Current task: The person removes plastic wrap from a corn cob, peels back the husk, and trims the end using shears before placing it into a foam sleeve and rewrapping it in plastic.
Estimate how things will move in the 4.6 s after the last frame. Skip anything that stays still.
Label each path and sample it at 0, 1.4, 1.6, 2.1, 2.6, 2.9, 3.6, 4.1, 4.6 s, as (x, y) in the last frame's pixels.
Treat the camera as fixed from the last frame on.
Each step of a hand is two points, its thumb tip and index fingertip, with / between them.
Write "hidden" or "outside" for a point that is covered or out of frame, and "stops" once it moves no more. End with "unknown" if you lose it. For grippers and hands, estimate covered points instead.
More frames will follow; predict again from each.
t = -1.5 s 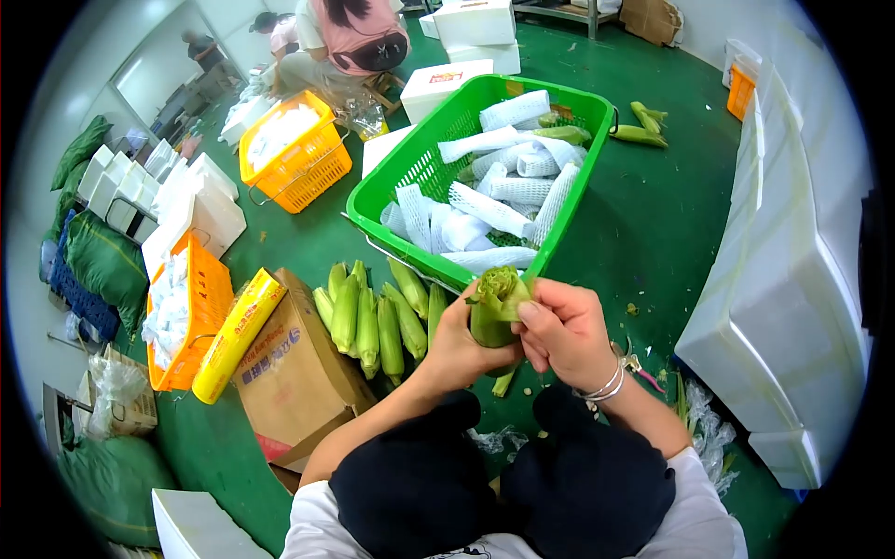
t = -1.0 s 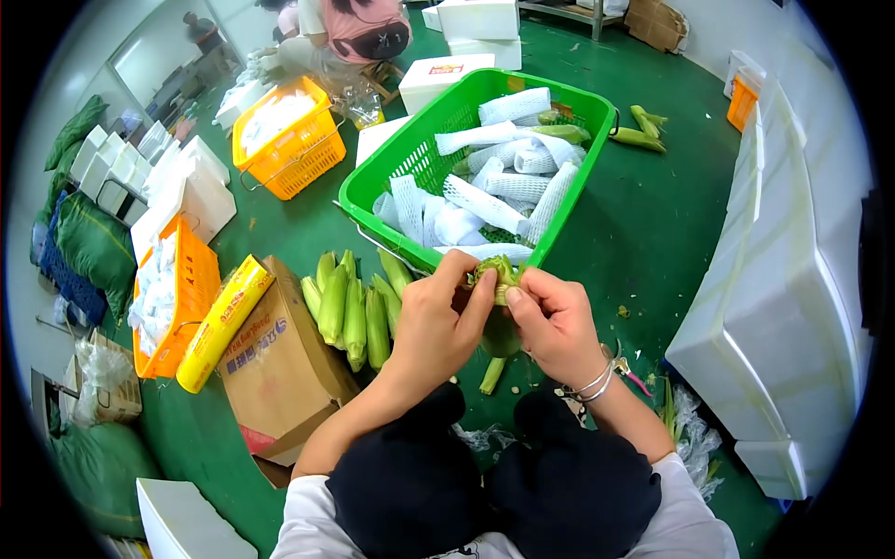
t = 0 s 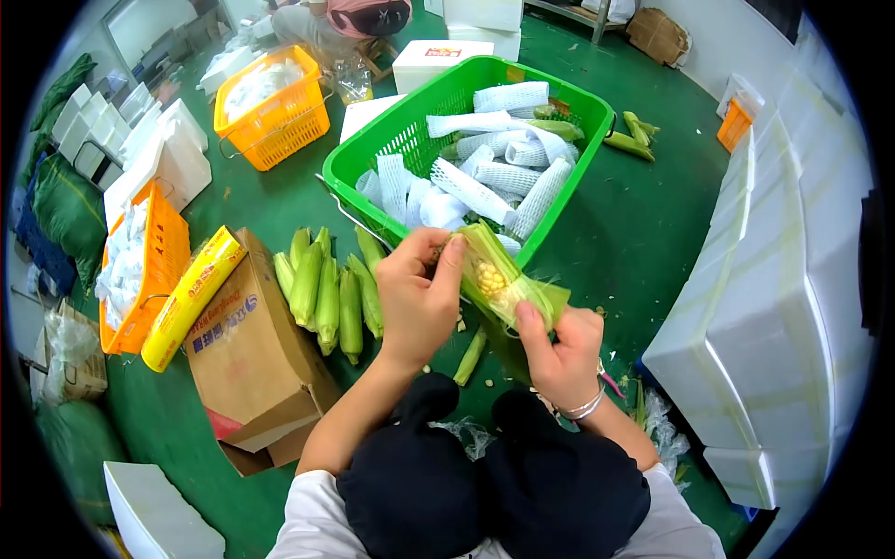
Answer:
corn cob in green husk: (501, 296) (506, 309) (514, 310) (415, 273) (417, 278) (415, 288) (435, 278) (442, 287) (450, 286)
pink-handled shears: (606, 377) (606, 377) (606, 377) (606, 377) (653, 356) (650, 340) (583, 331) (577, 345) (571, 350)
left hand: (461, 241)/(458, 251) (508, 380)/(494, 251) (551, 345)/(546, 287) (367, 232)/(402, 232) (361, 250)/(390, 238) (362, 253)/(394, 237) (361, 249)/(390, 248) (369, 252)/(397, 252) (384, 250)/(407, 249)
right hand: (522, 309)/(519, 304) (590, 294)/(566, 340) (521, 260)/(525, 291) (613, 415)/(628, 404) (582, 394)/(612, 367) (585, 388)/(605, 369) (514, 392)/(543, 321) (512, 394)/(537, 329) (526, 389)/(544, 355)

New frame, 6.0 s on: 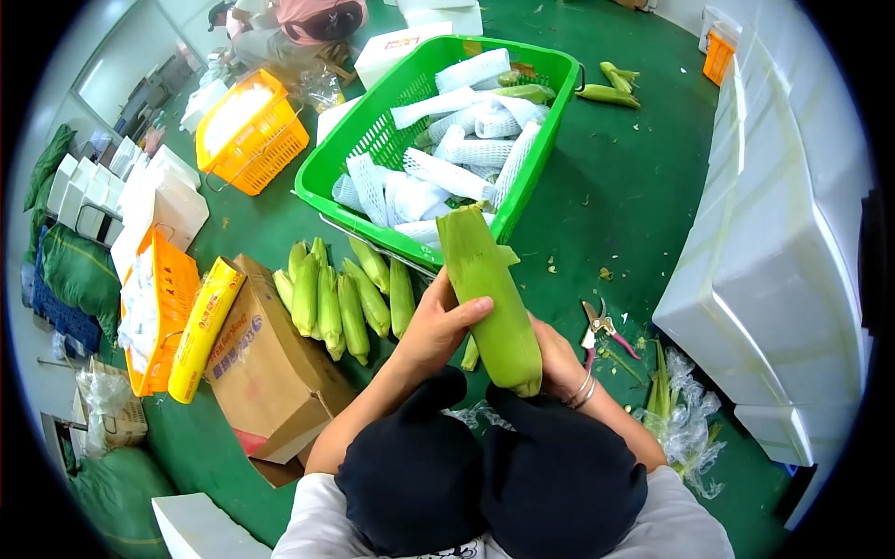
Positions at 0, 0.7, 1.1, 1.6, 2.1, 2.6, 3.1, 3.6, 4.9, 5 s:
corn cob in green husk: (489, 299) (477, 319) (274, 266) (291, 254) (287, 264) (284, 274) stops
corn cob in green husk: hidden hidden hidden hidden hidden (421, 109) (348, 228) (373, 254) (470, 304) (470, 309)
white foam net sleeve: (482, 152) (482, 152) (482, 152) (482, 152) (490, 133) (464, 106) (432, 147) (440, 186) stops
clear plastic wrap: hidden hidden hidden hidden hidden hidden (334, 259) (381, 220) (494, 256) (491, 261)
left hand: (488, 302)/(485, 259) (472, 284)/(481, 276) (237, 237)/(265, 231) (297, 261)/(279, 257) (299, 230)/(291, 219) (405, 195)/(395, 142) (338, 308)/(373, 295) (394, 332)/(381, 291) (441, 311)/(481, 312) (435, 305)/(476, 316)
right hand: (527, 311)/(496, 325) (648, 354)/(658, 344) (597, 327)/(604, 301) (437, 145)/(446, 137) (469, 161)/(456, 138) (448, 41)/(450, 40) (409, 34)/(419, 66) (359, 208)/(373, 197) (534, 237)/(525, 235) (530, 251)/(527, 234)

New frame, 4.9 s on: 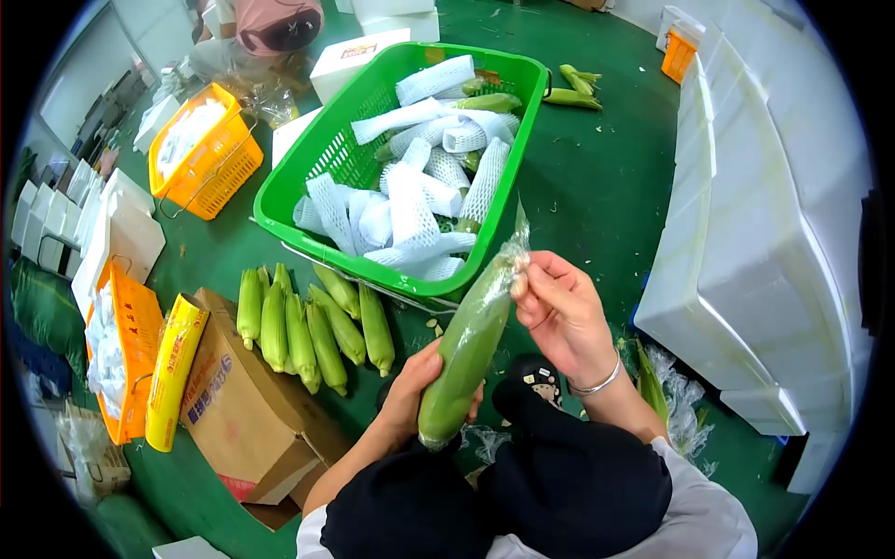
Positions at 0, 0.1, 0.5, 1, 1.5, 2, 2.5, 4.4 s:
corn cob in green husk: (471, 344) (467, 345) (471, 356) (506, 370) (468, 345) (411, 362) (494, 400) hidden
clear plastic wrap: (492, 291) (485, 292) (489, 326) (517, 339) (491, 360) (422, 360) hidden hidden
left hand: (440, 354)/(477, 346) (431, 347)/(472, 350) (449, 356)/(469, 358) (475, 424)/(468, 337) (486, 388)/(490, 337) (371, 323)/(423, 318) (493, 327)/(507, 328) unknown
right hand: (536, 269)/(527, 267) (536, 287)/(530, 268) (527, 328)/(510, 315) (531, 303)/(530, 299) (483, 400)/(471, 414) (463, 394)/(473, 390) (592, 364)/(598, 376) unknown

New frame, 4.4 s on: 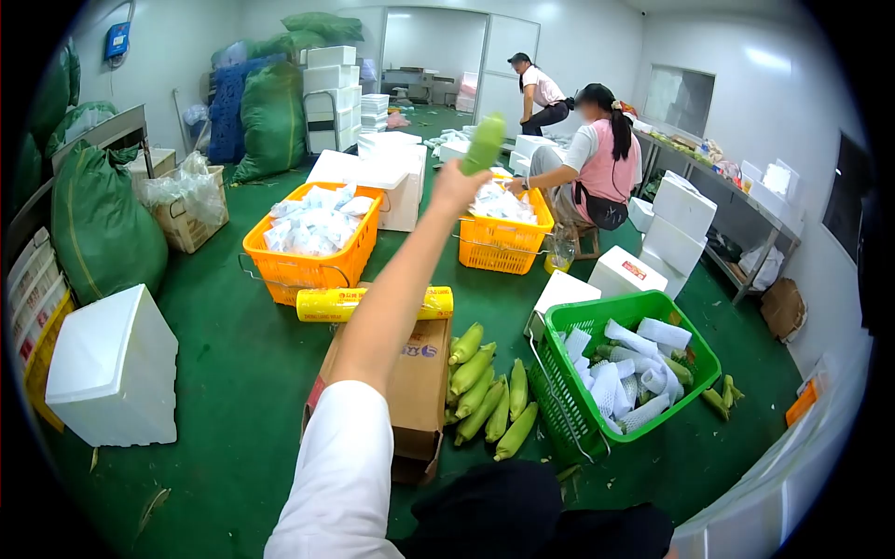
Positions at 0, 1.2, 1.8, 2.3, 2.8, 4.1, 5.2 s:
corn cob in green husk: hidden (606, 372) (579, 413) (588, 423) (601, 421) (614, 426) (554, 425)

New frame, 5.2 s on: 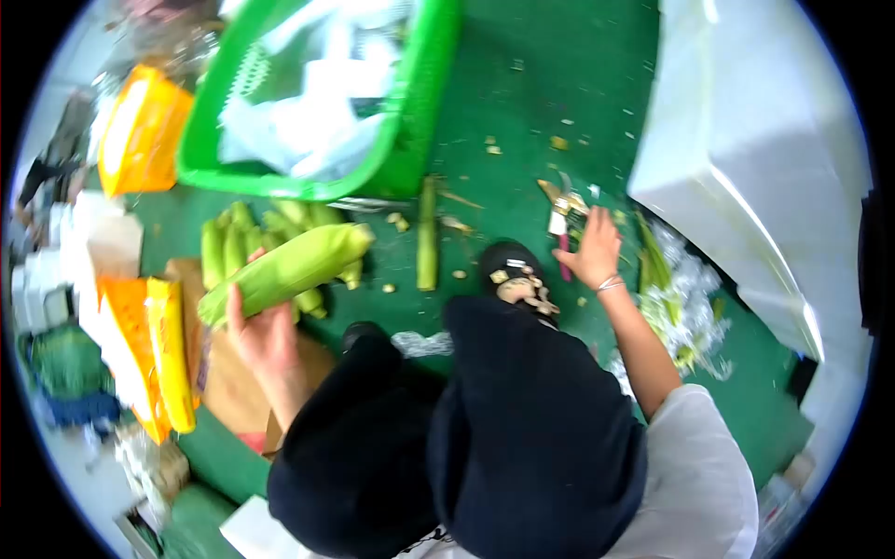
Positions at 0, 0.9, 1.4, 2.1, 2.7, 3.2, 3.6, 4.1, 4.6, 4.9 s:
pink-handled shears: (565, 214) (389, 281) (389, 284) (572, 227) hidden hidden hidden hidden hidden hidden
corn cob in green husk: (287, 273) (261, 282) (275, 284) (257, 301) (314, 309) (283, 299) (286, 288) (283, 291) (310, 293) (303, 287)
left hand: (231, 287)/(244, 261) (198, 315)/(206, 297) (213, 311)/(223, 293) (210, 307)/(217, 290) (246, 298)/(298, 261) (229, 301)/(251, 266) (300, 330)/(319, 348) (311, 320)/(294, 289) (316, 310)/(323, 309) (298, 308)/(301, 303)
right hand: (564, 256)/(599, 209) (387, 342)/(382, 261) (389, 343)/(385, 260) (561, 246)/(575, 226) (334, 331)/(313, 277) (267, 283)/(271, 261) (250, 265)/(258, 266) (254, 256)/(258, 253) (274, 271)/(279, 254) (293, 288)/(294, 253)

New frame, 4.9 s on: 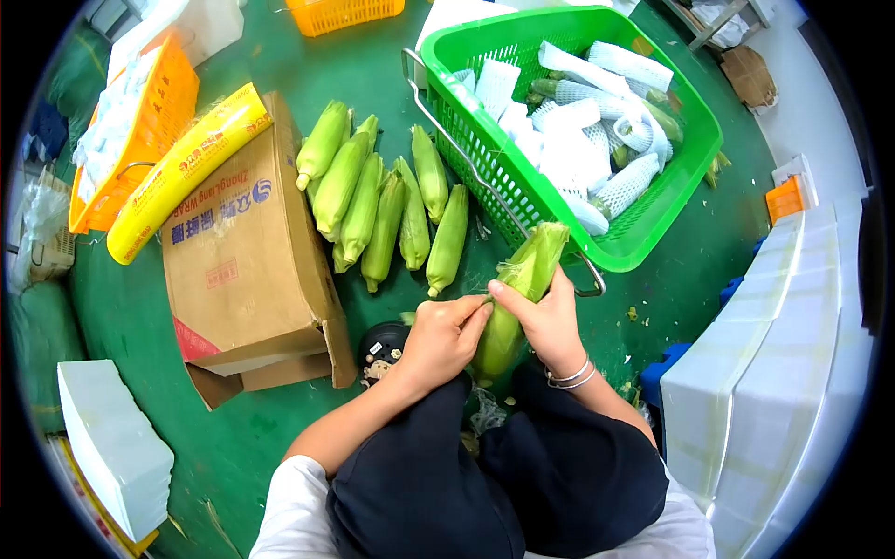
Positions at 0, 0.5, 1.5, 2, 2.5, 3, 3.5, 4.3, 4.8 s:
corn cob in green husk: (517, 298) (542, 288) (456, 257) (414, 193) (405, 167) (404, 149) stops
corn cob in green husk: (624, 187) (624, 187) (624, 187) (624, 187) (624, 187) (617, 193) (617, 145) (634, 309) (636, 370)
white foam net sleeve: (626, 184) (626, 184) (626, 184) (626, 184) (626, 184) (609, 193) (580, 189) (609, 153) (609, 153)
clear plastic wrap: hidden hidden hidden hidden hidden hidden (590, 55) (663, 242) (705, 321)
green husk leaf: hidden (455, 276) (473, 380) (473, 380) (473, 380) (473, 380) (473, 380) (473, 380) hidden
left hand: (488, 308)/(488, 304) (438, 279)/(445, 294) (477, 312)/(451, 252) (415, 172)/(400, 156) (395, 133)/(386, 115) (480, 151)/(479, 129) (628, 90)/(621, 93) (664, 179)/(658, 256) (647, 405)/(644, 371)
right hand: (497, 287)/(518, 259) (527, 303)/(545, 259) (443, 240)/(465, 225) (583, 324)/(571, 311) (631, 191)/(618, 178) (646, 206)/(646, 178) (640, 256)/(654, 194) (706, 278)/(722, 225) (749, 306)/(741, 300)

